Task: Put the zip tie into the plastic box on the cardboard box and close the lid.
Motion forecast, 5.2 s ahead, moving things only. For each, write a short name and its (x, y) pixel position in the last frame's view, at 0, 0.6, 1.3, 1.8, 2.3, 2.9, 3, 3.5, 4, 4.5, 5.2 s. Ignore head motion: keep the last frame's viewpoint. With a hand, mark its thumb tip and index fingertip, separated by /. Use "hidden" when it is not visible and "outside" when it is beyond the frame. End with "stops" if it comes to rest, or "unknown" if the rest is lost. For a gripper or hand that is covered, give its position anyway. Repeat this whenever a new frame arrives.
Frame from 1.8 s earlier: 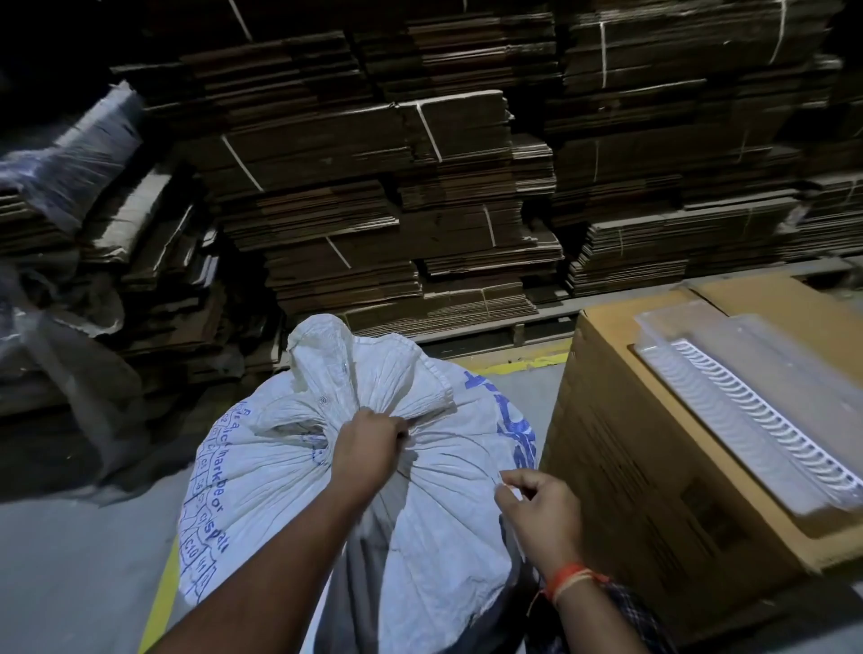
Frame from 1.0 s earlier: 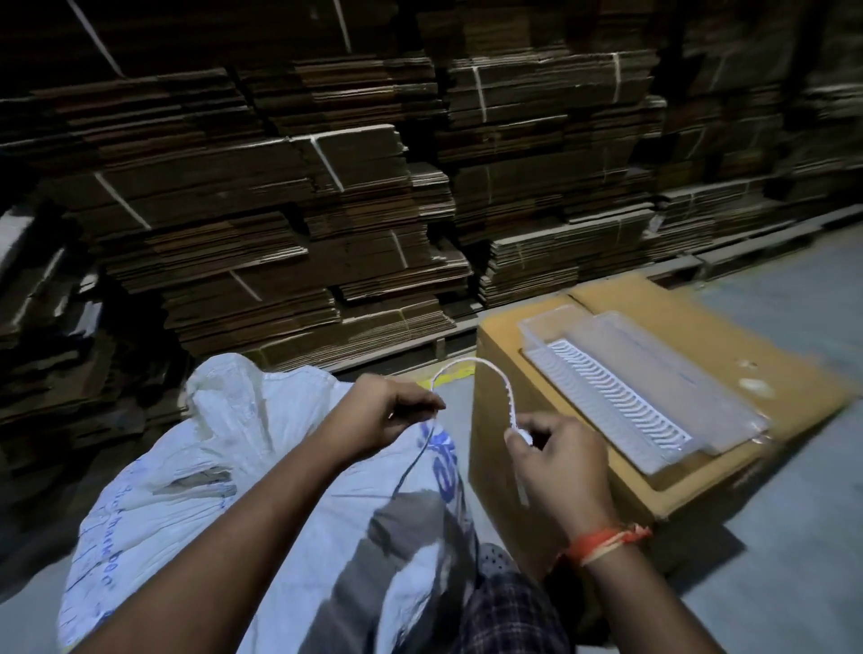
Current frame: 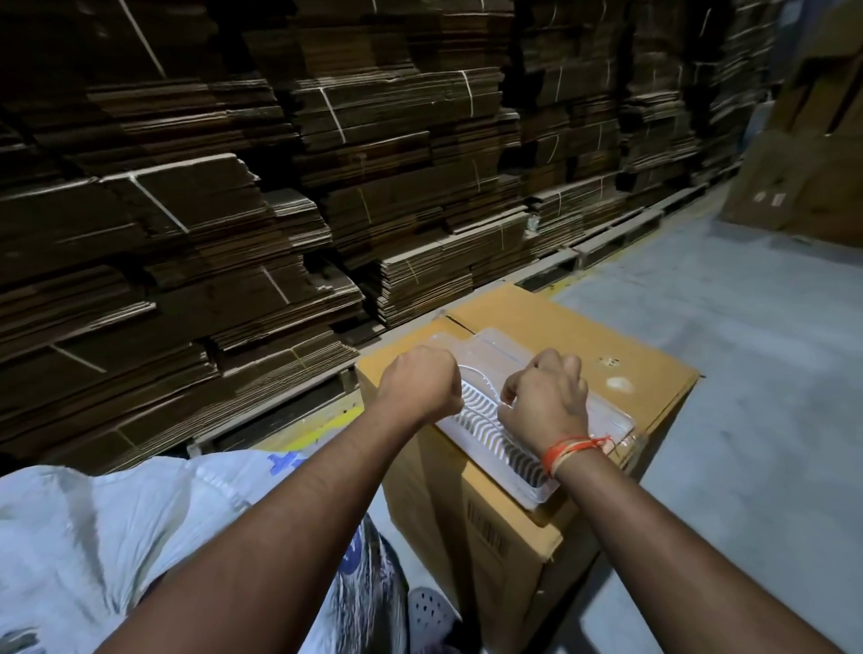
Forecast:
translucent plastic lid: (512, 367) (534, 391) (542, 404) (550, 360) (514, 360) (494, 393) (491, 397) (489, 402) (485, 404) (487, 406) (486, 413)
left hand: (455, 397)/(452, 395) (493, 346)/(486, 340) (493, 347)/(478, 349) (504, 260)/(475, 278) (422, 311)/(424, 302) (404, 341)/(405, 329) (404, 344)/(405, 332) (405, 349)/(406, 337) (404, 353)/(408, 341) (409, 354)/(415, 341) (427, 340)/(436, 335)
right hand: (505, 399)/(508, 398) (593, 395)/(590, 399) (612, 438)/(621, 425) (643, 392)/(663, 388) (591, 427)/(601, 396) (527, 483)/(558, 433) (523, 482)/(553, 435) (512, 480)/(549, 449) (502, 487)/(539, 449) (510, 483)/(567, 422) (577, 428)/(578, 420)

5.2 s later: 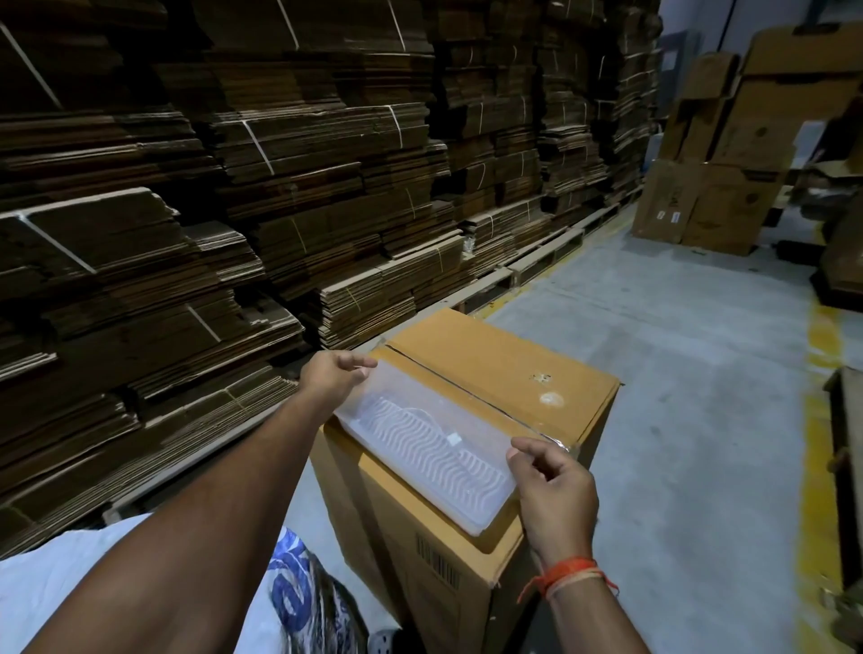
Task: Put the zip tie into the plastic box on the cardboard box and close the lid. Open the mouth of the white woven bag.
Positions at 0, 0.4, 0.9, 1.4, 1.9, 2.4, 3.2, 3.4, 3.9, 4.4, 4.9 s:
translucent plastic lid: (430, 440) (432, 435) (435, 433) (413, 401) stops
white woven bag: (169, 600) (169, 600) (169, 600) (169, 600) (169, 600) (169, 600) outside outside outside outside outside
left hand: (365, 373)/(374, 367) (335, 392)/(344, 384) (333, 403)/(338, 391) (293, 439)/(298, 428) outside outside outside outside outside outside outside
right hand: (511, 450)/(512, 441) (486, 477)/(497, 463) (475, 491)/(483, 475) (495, 513)/(506, 492) outside outside outside outside outside outside outside

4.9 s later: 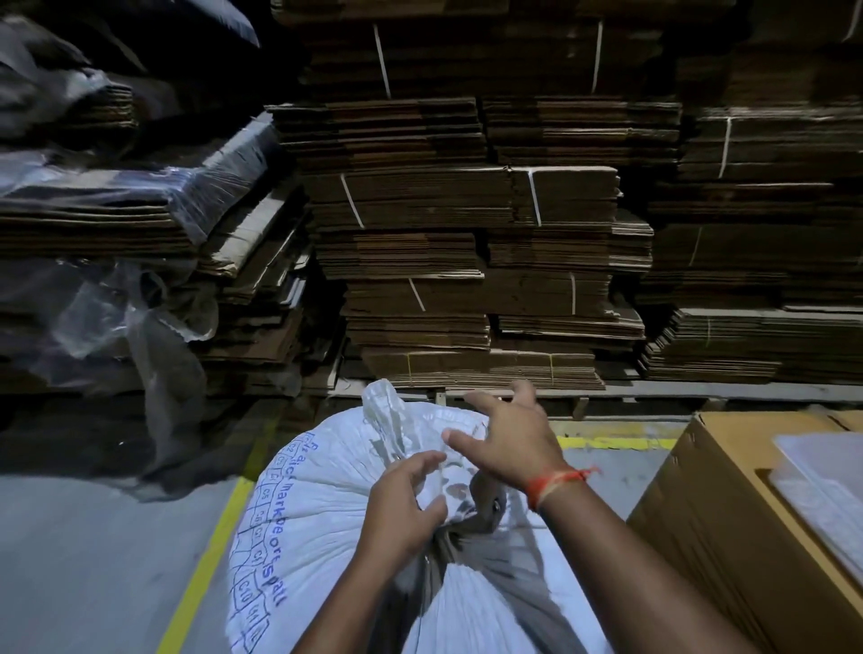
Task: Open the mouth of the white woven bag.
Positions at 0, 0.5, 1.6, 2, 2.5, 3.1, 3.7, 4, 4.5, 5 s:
white woven bag: (415, 537) (416, 555) (426, 570) (427, 571) (419, 587) (427, 581) (425, 566) (430, 579) (426, 574) (424, 571)
left hand: (442, 501)/(447, 457) (390, 570)/(358, 497) (398, 495)/(379, 460) (396, 534)/(410, 519) (277, 585)/(281, 582) (333, 477)/(345, 451) (390, 473)/(402, 475) (352, 447)/(366, 435) (344, 444)/(368, 428) (406, 572)/(410, 550)
right hand: (449, 433)/(471, 394) (520, 538)/(528, 498) (493, 514)/(482, 488) (477, 545)/(469, 534) (565, 501)/(563, 502) (472, 522)/(490, 506) (482, 570)/(478, 539) (519, 607)/(511, 573) (509, 617)/(503, 588) (484, 501)/(456, 472)

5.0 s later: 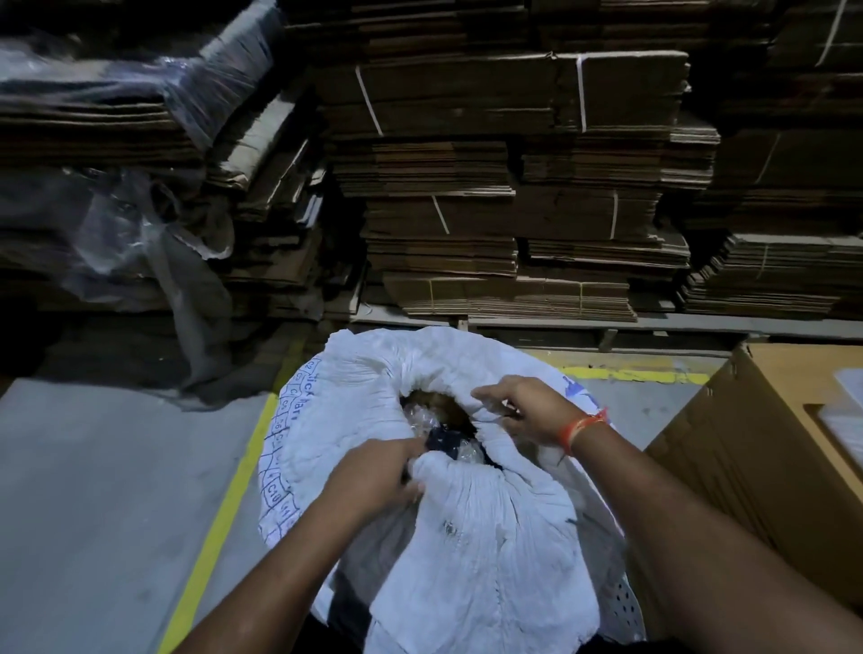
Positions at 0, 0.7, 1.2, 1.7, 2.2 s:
left hand: (423, 483)/(428, 464) (313, 540)/(304, 542) (390, 394)/(386, 368) (335, 425)/(355, 409) (360, 423)/(364, 398)
right hand: (504, 423)/(476, 393) (580, 398)/(566, 383) (497, 444)/(503, 433) (544, 456)/(535, 438) (526, 457)/(526, 439)

